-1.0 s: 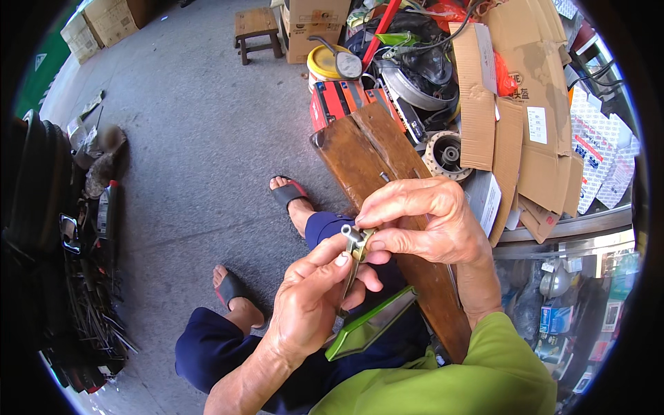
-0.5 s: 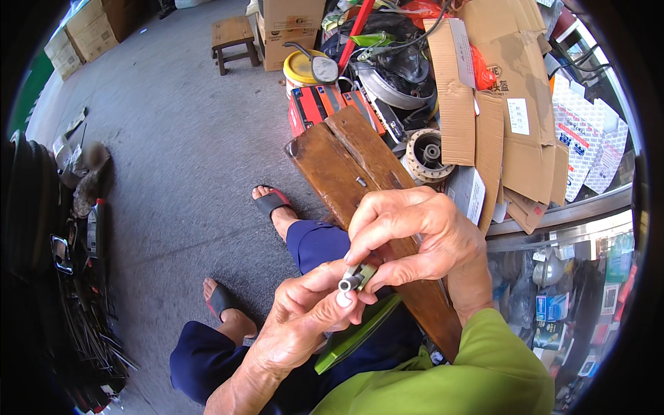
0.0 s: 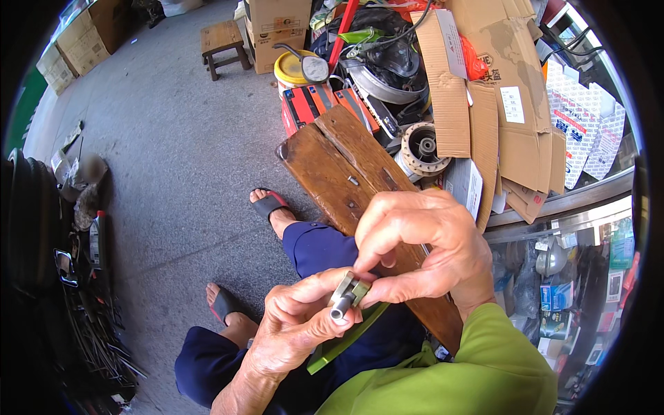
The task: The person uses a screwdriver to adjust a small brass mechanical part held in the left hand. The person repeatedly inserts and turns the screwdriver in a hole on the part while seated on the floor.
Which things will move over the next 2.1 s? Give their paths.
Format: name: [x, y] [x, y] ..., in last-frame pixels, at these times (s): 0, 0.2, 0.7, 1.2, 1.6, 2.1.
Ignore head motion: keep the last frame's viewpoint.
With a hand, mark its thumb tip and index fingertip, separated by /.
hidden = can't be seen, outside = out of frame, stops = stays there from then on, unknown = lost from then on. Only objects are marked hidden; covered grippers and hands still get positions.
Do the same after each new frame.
rear-view mirror with brass-coloured hinged stem: [351, 294] [343, 301] [340, 294] [345, 270] [337, 261] [325, 284]
left hand: [351, 322]/[362, 277] [342, 328]/[357, 278] [331, 319]/[352, 275] [363, 295]/[363, 260] [349, 270]/[348, 254] [322, 256]/[337, 255]
right hand: [368, 303]/[369, 271] [363, 307]/[373, 282] [356, 303]/[356, 268] [361, 278]/[345, 242] [351, 267]/[339, 238] [327, 253]/[324, 240]

